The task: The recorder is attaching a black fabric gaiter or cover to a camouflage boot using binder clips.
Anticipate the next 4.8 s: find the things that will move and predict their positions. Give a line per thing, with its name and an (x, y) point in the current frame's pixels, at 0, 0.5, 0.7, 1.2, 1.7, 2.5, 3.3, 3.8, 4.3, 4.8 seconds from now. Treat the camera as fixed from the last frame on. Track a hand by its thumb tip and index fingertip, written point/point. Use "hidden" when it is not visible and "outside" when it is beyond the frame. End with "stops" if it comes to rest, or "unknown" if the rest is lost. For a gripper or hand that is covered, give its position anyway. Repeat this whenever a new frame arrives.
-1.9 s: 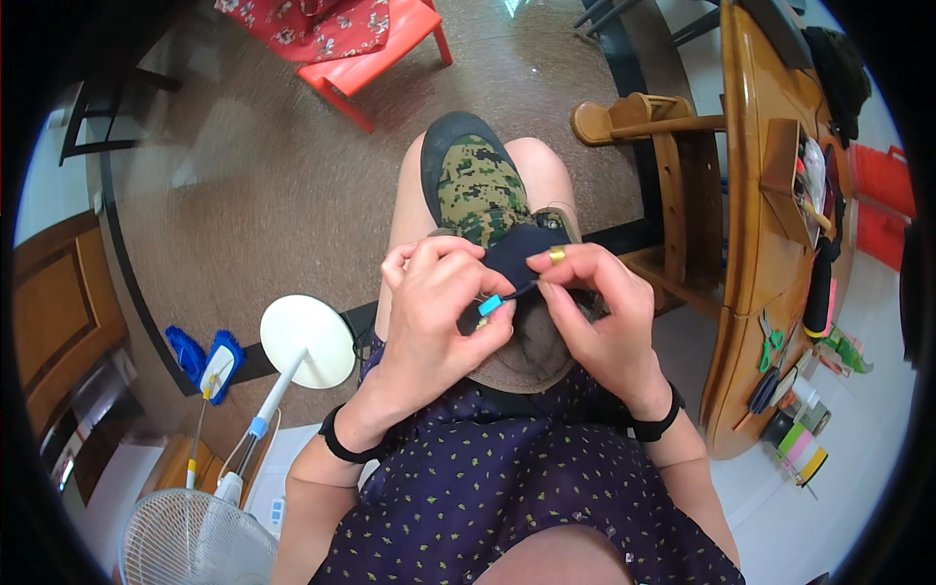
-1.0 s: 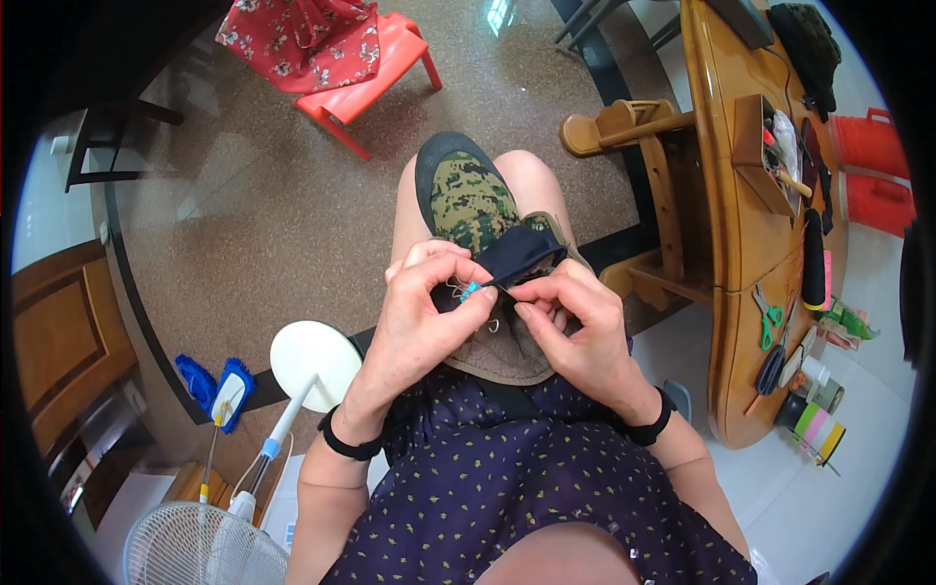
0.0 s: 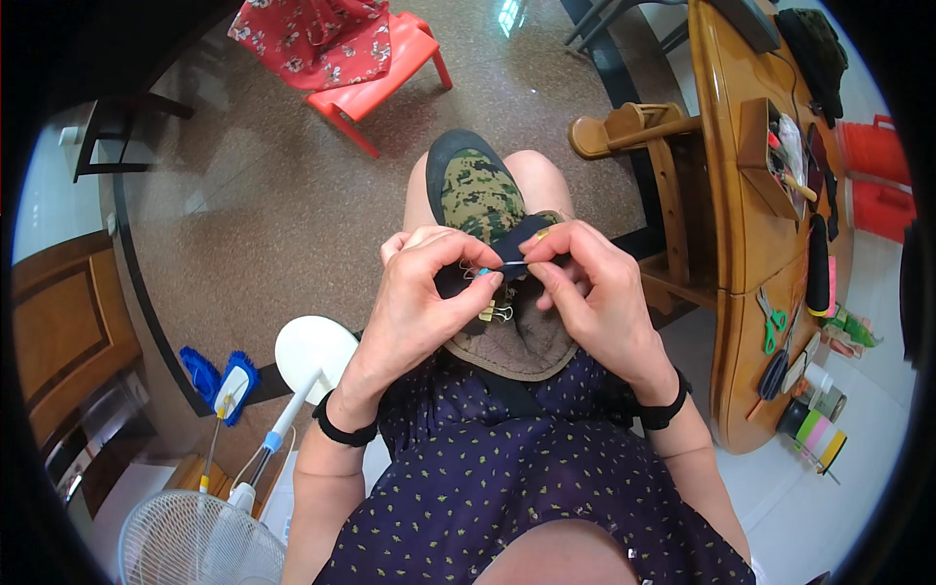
camouflage boot: (494, 237) (490, 239) (487, 239) (504, 258) (501, 273) (492, 247) (498, 250) (498, 251) (493, 246) (501, 251)
black fabric gaiter: (519, 241) (508, 248) (507, 247) (473, 265) (481, 260) (496, 252) (495, 256) (501, 251) (517, 260) (521, 261)
blue binder clip: (484, 273) (488, 277) (488, 276) (615, 184) (690, 206) (763, 234) stops
left hand: (491, 287)/(485, 267) (476, 271)/(472, 245) (480, 269)/(476, 248) (594, 182)/(586, 167) (765, 240)/(758, 219) (487, 305)/(471, 273) (477, 301)/(477, 297) (473, 302)/(474, 291) (471, 284)/(464, 259) (499, 239)/(488, 233)
right hand: (537, 264)/(538, 253) (516, 275)/(520, 265) (510, 278)/(515, 269) (497, 283)/(502, 279) (500, 264)/(507, 266) (515, 267)/(522, 257) (532, 269)/(537, 261) (590, 298)/(591, 283) (515, 283)/(493, 272) (534, 270)/(510, 262)

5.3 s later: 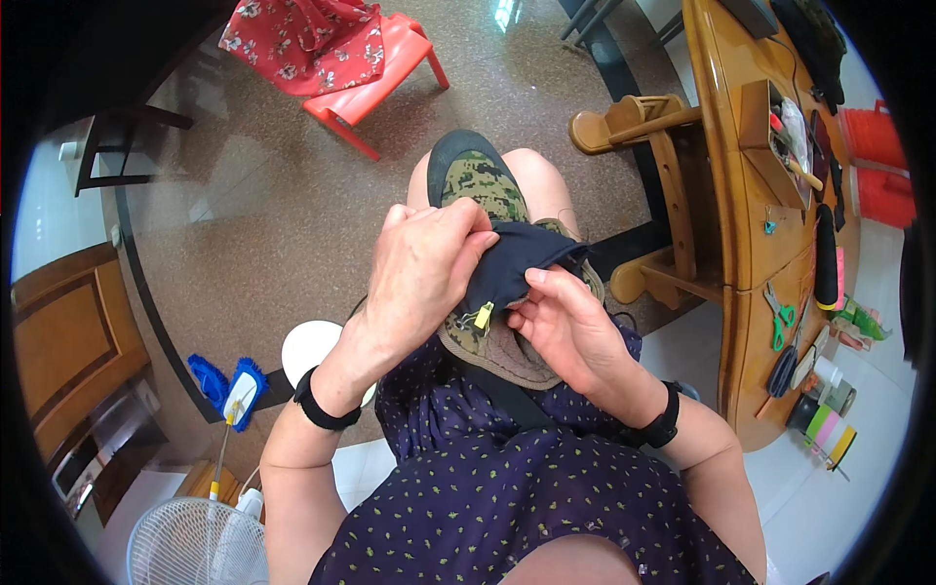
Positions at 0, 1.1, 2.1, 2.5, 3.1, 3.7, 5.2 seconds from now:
black fabric gaiter: (518, 260) (503, 249) (498, 248) (495, 248) (500, 245) (490, 254) (461, 271)
left hand: (486, 241)/(478, 234) (457, 274)/(450, 253) (470, 296)/(463, 296) (463, 285)/(457, 276) (470, 282)/(458, 276) (461, 294)/(460, 292) (458, 306)/(453, 312)
right hand: (534, 272)/(511, 260) (491, 282)/(483, 265) (483, 283)/(477, 264) (483, 283)/(481, 267) (503, 304)/(481, 281) (550, 256)/(549, 248) (481, 305)/(479, 297)

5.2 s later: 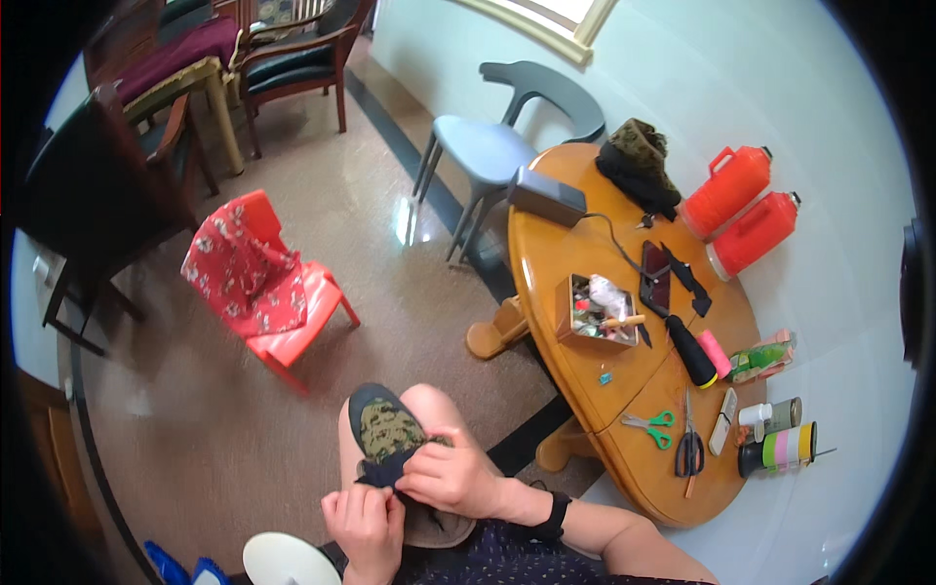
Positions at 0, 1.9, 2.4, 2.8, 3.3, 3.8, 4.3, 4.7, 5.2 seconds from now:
camouflage boot: (405, 453) (412, 455) (412, 458) (413, 459) (405, 455) (408, 454) (406, 454) (404, 457) (427, 454)
black fabric gaiter: (388, 469) (408, 463) (413, 458) (412, 464) (408, 466) (415, 467) (414, 463) (402, 463) (419, 451)
left hand: (391, 494)/(387, 497) (389, 492)/(391, 491) (393, 488)/(390, 485) (401, 494)/(404, 490) (403, 501)/(407, 493) (407, 507)/(416, 494) (397, 500)/(402, 487) (376, 490)/(378, 484) (405, 475)/(404, 472)
right hand: (407, 491)/(404, 485) (578, 425)/(575, 430) (686, 408)/(692, 412) (731, 368)/(720, 373) (442, 476)/(450, 474) (450, 483)/(456, 481) (440, 480)/(448, 478) (432, 511)/(430, 490) (626, 353)/(628, 330)

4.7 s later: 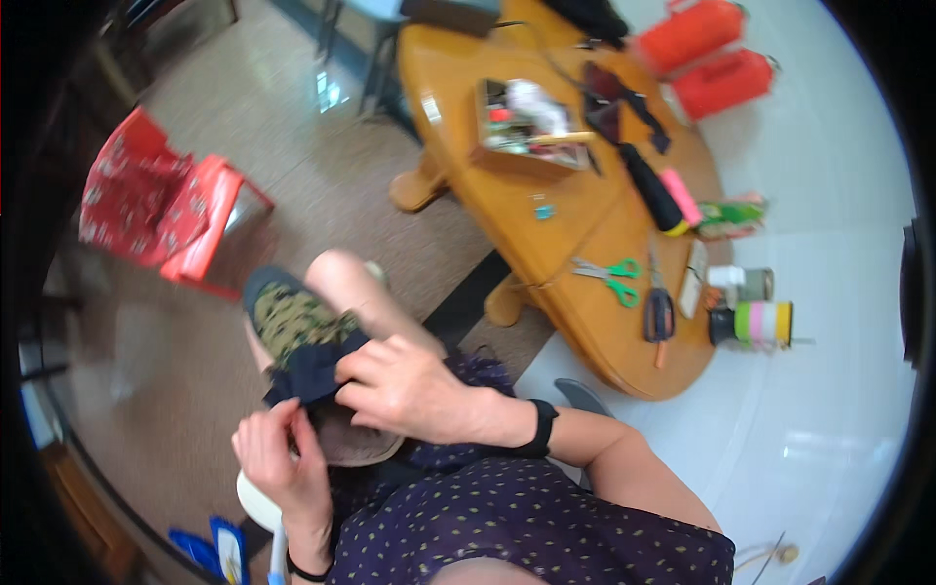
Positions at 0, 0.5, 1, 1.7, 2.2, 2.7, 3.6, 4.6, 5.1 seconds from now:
camouflage boot: (314, 363) (338, 355) (326, 363) (318, 365) (312, 369) (302, 369) (322, 358) (319, 357) (332, 363)
black fabric gaiter: (314, 371) (327, 352) (321, 359) (316, 363) (315, 366) (314, 359) (334, 351) (336, 352) (343, 348)
blue binder clip: (544, 212) (544, 212) (498, 269) (348, 387) (327, 386) hidden hidden hidden hidden
left hand: (296, 412)/(292, 406) (321, 385)/(315, 384) (323, 390)/(313, 398) (331, 394)/(315, 383) (332, 395)/(310, 377) (341, 392)/(306, 370) (341, 387)/(326, 376) (340, 395)/(334, 376) (318, 388)/(314, 379)
right hand: (362, 421)/(352, 398) (572, 195)/(572, 166) (518, 262)/(521, 268) (364, 376)/(362, 367) (354, 391)/(326, 372) (343, 396)/(329, 392) (375, 342)/(365, 334) (373, 355)/(369, 354) (430, 357)/(427, 346)

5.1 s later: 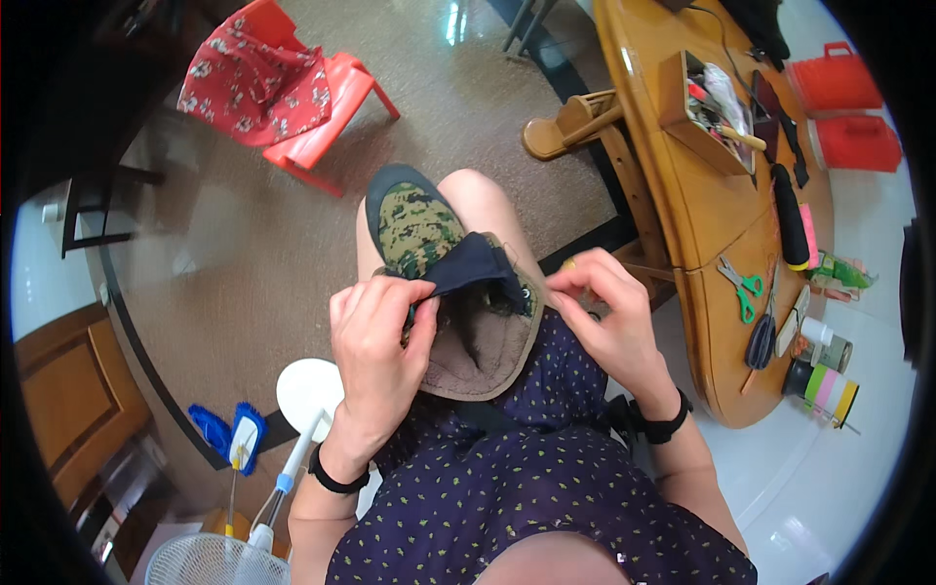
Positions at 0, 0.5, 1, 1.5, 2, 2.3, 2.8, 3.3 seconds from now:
camouflage boot: (450, 281) (456, 260) (450, 277) (452, 277) (449, 278) (455, 271) (448, 275) (444, 272)
black fabric gaiter: (468, 268) (471, 245) (467, 265) (465, 254) (467, 256) (473, 256) stops
left hand: (425, 304)/(426, 293) (426, 289)/(422, 283) (432, 290)/(428, 284) (425, 285)/(421, 277) (423, 286)/(418, 278) (438, 290)/(429, 280) stops
right hand: (554, 303)/(556, 290) (548, 269)/(552, 258) (687, 327)/(679, 329) (538, 270)/(530, 242) (555, 334)/(558, 324) (712, 377)/(714, 370) (818, 285)/(807, 287) (518, 308)/(515, 299)

